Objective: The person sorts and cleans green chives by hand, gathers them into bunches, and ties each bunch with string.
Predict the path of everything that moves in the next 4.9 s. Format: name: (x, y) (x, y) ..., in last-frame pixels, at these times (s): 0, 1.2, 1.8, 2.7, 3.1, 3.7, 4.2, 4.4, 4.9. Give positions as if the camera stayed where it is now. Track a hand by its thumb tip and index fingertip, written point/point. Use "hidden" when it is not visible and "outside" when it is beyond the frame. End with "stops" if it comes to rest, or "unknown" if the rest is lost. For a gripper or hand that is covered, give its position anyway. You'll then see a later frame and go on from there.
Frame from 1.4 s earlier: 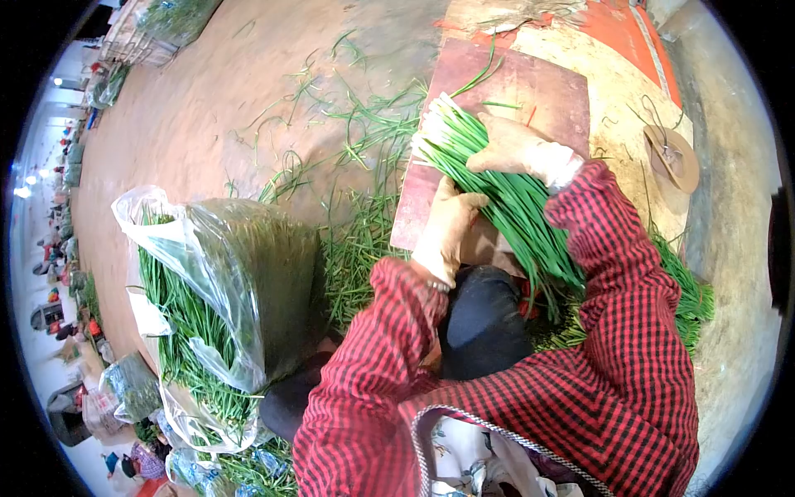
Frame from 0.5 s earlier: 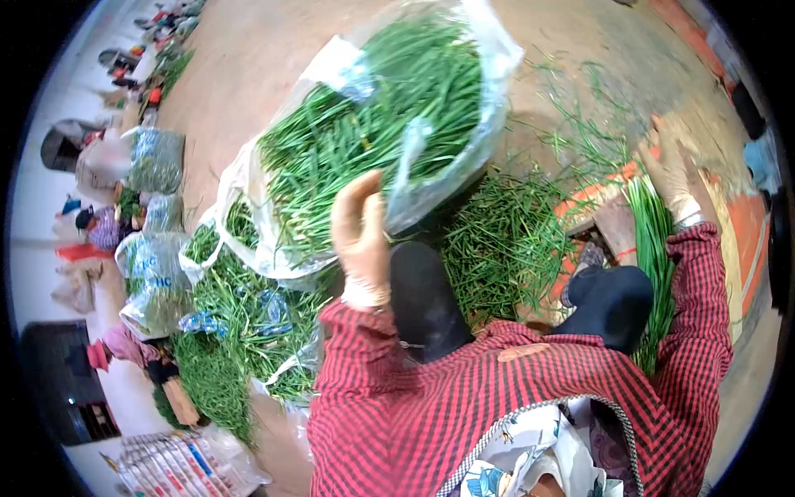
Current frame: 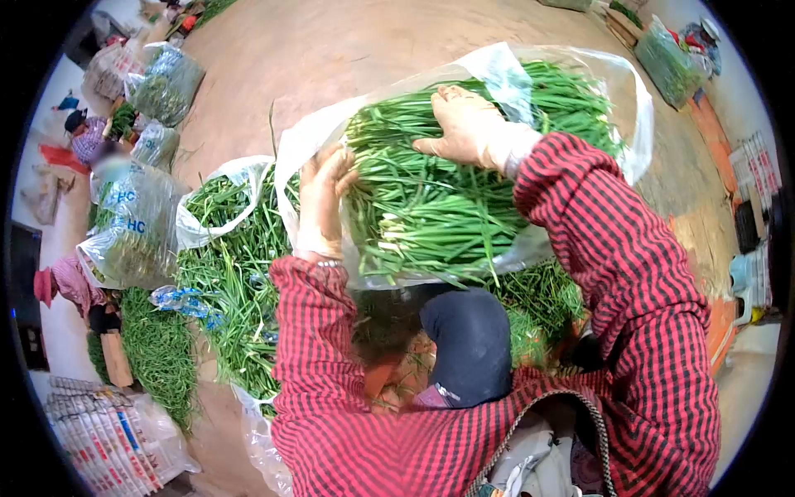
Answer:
bunch of green chives: (466, 124) (465, 86) (518, 77) (583, 318) (605, 315) (613, 336) (606, 350) (573, 364) (565, 379)
left hand: (337, 152)/(331, 145) (320, 125)/(326, 115) (684, 81)/(621, 2) (608, 322)/(617, 324) (584, 309)/(591, 333) (595, 378)/(601, 359) (557, 415)/(582, 359) (523, 434)/(544, 385) (527, 450)/(539, 409)
right hand: (422, 144)/(442, 96) (483, 126)/(458, 90) (613, 155)/(565, 32) (578, 327)/(583, 310) (610, 336)/(618, 323) (619, 353)/(600, 331) (668, 286)/(656, 271) (637, 288)/(627, 273) (683, 265)/(670, 265)

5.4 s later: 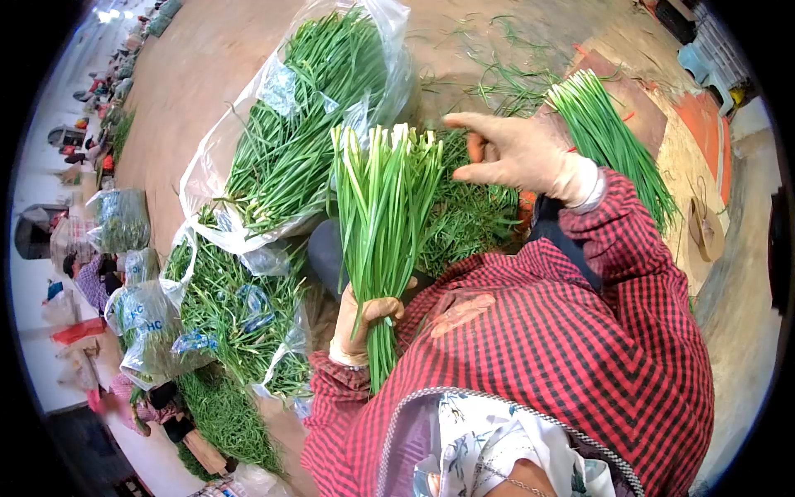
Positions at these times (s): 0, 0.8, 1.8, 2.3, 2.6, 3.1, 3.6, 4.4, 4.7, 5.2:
bunch of green chives: (383, 226) (384, 242) (405, 240) (408, 249) (412, 245) (414, 256) (420, 250) (432, 268) (453, 280) (455, 281)
left hand: (395, 305)/(398, 270) (384, 325)/(393, 284) (400, 323)/(394, 289) (394, 332)/(391, 293) (397, 329)/(396, 289) (398, 318)/(393, 275) (383, 320)/(383, 268) (369, 327)/(385, 280) (378, 328)/(404, 284) (381, 328)/(410, 287)
right hand: (462, 179)/(451, 117) (515, 150)/(519, 137) (448, 154)/(444, 145) (472, 135)/(468, 135) (453, 184)/(450, 177) (424, 219)/(403, 168) (475, 152)/(476, 119) (507, 151)/(508, 144) (456, 243)/(434, 223) (474, 198)/(476, 191)

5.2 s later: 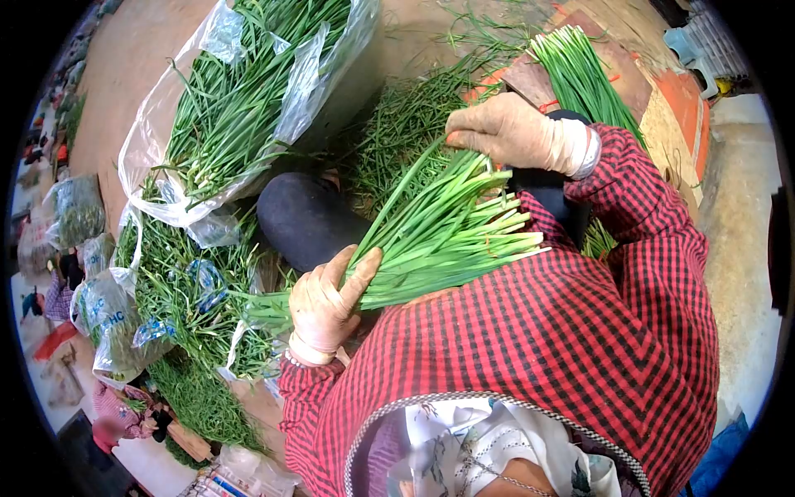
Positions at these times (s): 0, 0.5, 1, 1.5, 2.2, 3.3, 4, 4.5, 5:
bunch of green chives: (429, 242) (406, 253) (377, 222) (355, 196) (345, 188) (355, 184) (389, 184) (392, 186) (336, 164)
left hand: (345, 300)/(376, 252) (332, 310)/(356, 260) (345, 298)/(333, 259) (362, 284)/(353, 257) (350, 276)/(347, 255) (358, 290)/(357, 251) (387, 282)/(380, 247) (387, 278)/(383, 241) (352, 254)/(342, 227)
right hand: (454, 145)/(455, 137) (481, 107)/(473, 67) (448, 102)/(453, 116) (411, 111)/(414, 98) (479, 52)/(483, 31) (481, 8)/(466, 10) (395, 84)/(391, 79) (392, 90)/(385, 88) outside

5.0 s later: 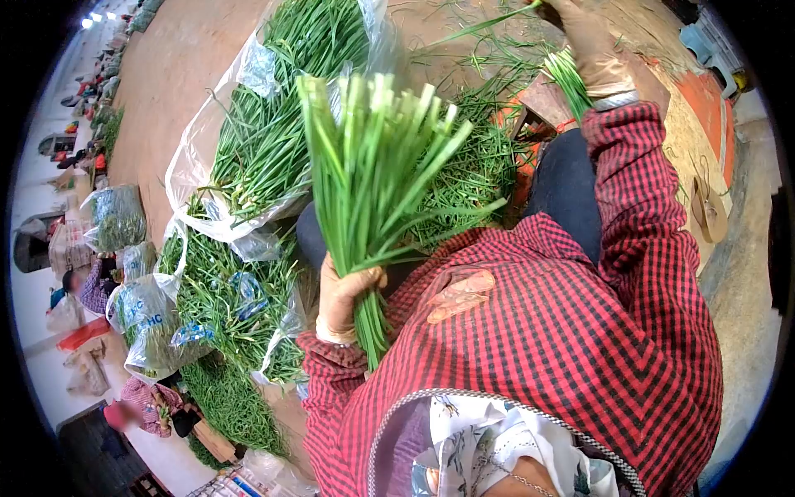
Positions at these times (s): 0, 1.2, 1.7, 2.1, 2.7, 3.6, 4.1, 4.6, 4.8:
bunch of green chives: (574, 87) (574, 87) (574, 87) (574, 87) (574, 87) (609, 105) (622, 112) (621, 99) (621, 99)
bunch of green chives: (363, 193) (497, 98) (504, 112) (432, 170) (415, 194) (635, 45) (622, 101) hidden hidden
red tying string: (629, 89) (629, 89) (629, 89) (629, 89) (629, 89) (629, 89) (629, 89) (632, 90) (624, 73)
left hand: (377, 271)/(368, 248) (431, 98)/(354, 47) (319, 118)/(309, 107) (375, 110)/(382, 87) (335, 121)/(332, 99) outside (588, 102)/(577, 90) (571, 125)/(564, 114) (569, 116)/(564, 107)
right hand: (526, 3)/outside (495, 118)/(471, 80) (502, 140)/(475, 93) (433, 213)/(449, 119) (443, 184)/(426, 145) outside (585, 89)/(615, 65) (628, 88)/(632, 98) (619, 83)/(627, 89)

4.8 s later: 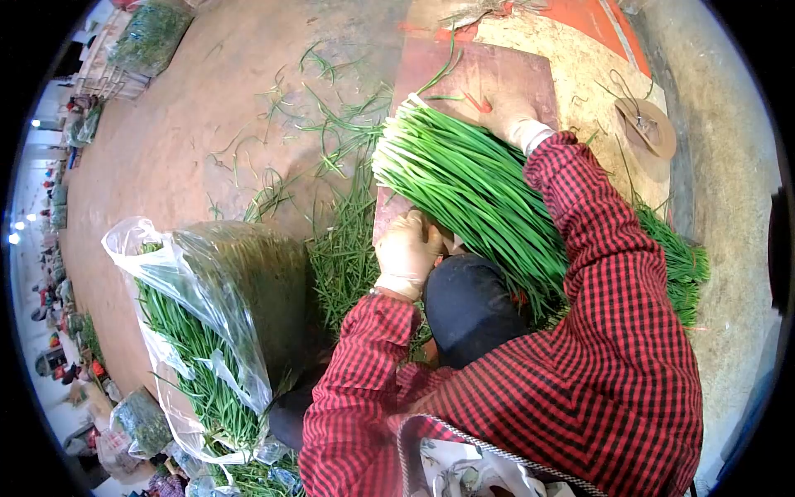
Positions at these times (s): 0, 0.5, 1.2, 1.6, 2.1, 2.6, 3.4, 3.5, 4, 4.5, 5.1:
bunch of green chives: (472, 184) (466, 193) (486, 201) (474, 221) (485, 210) (492, 212) (490, 216) (493, 213) (502, 211) (537, 146) (545, 133)
red tying string: (475, 102) (448, 116) (423, 212) (423, 216) (427, 212) (426, 210) (425, 229) (426, 227) (443, 217) (478, 170) (486, 174)
left hand: (432, 226)/(421, 219) (399, 237)/(407, 226) (421, 227)/(422, 225) (423, 231)/(425, 229) (429, 224)/(431, 225) (428, 215)/(426, 219) (379, 202)/(377, 196) (326, 193)/(326, 189) (409, 181)/(403, 175) (449, 195)/(418, 150) (482, 218)/(456, 159)
right hand: (476, 111)/(491, 108) (448, 126)/(446, 120) (422, 171)/(425, 165) (427, 203)/(419, 196) (434, 201)/(420, 195) (431, 212)/(420, 193) (426, 202)/(428, 198) (426, 199)/(428, 196) (446, 179)/(446, 177) (489, 175)/(486, 173) (468, 122)/(462, 118)

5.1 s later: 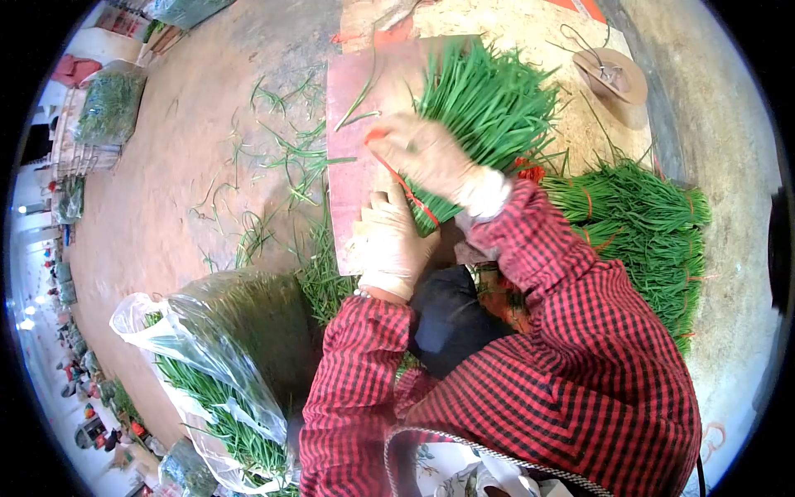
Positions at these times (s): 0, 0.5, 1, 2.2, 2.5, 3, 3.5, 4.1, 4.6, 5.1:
bunch of green chives: (462, 130) (455, 157) (453, 157) (444, 131) (398, 168) (427, 154) (472, 196) (549, 368) (616, 296) (687, 216)
red tying string: (410, 193) (414, 197) (412, 197) (326, 231) (356, 201) (386, 234) (439, 282) (523, 360) (536, 350) (683, 202)
small orange-handled knife: hidden hidden hidden hidden (401, 246) (411, 242) (348, 305) hidden hidden hidden
left hand: (431, 229)/(387, 178) (429, 230)/(390, 178) (433, 230)/(385, 172) (378, 254)/(338, 198) (376, 246)/(330, 213) (399, 254)/(339, 192) (352, 262)/(354, 226) (501, 361)/(573, 330) (522, 355)/(525, 302) (560, 292)/(576, 245)
right hand: (375, 147)/(375, 140) (416, 121)/(426, 110) (434, 113)/(435, 105) (389, 239)/(386, 214) (397, 254)/(392, 254) (409, 233)/(412, 252) (364, 344)/(341, 294) (530, 386)/(528, 291) (544, 370)/(591, 334) (676, 232)/(678, 201)

